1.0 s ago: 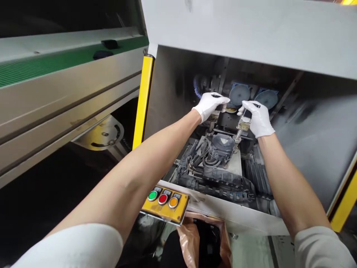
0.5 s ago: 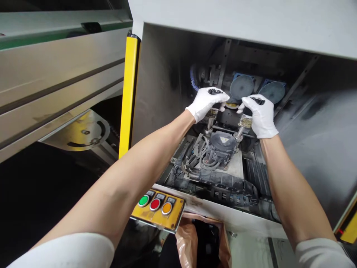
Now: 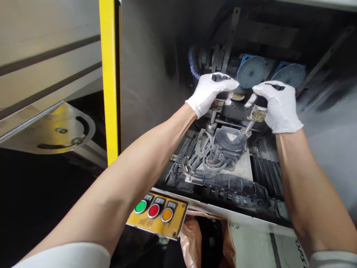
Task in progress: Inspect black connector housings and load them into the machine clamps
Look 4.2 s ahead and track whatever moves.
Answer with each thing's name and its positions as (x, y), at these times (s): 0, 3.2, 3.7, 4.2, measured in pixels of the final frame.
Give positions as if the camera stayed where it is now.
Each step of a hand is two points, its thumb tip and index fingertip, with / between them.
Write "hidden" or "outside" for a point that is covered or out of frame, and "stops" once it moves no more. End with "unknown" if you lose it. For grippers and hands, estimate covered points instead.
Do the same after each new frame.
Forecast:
right hand: (253, 87)/(255, 92) outside unknown

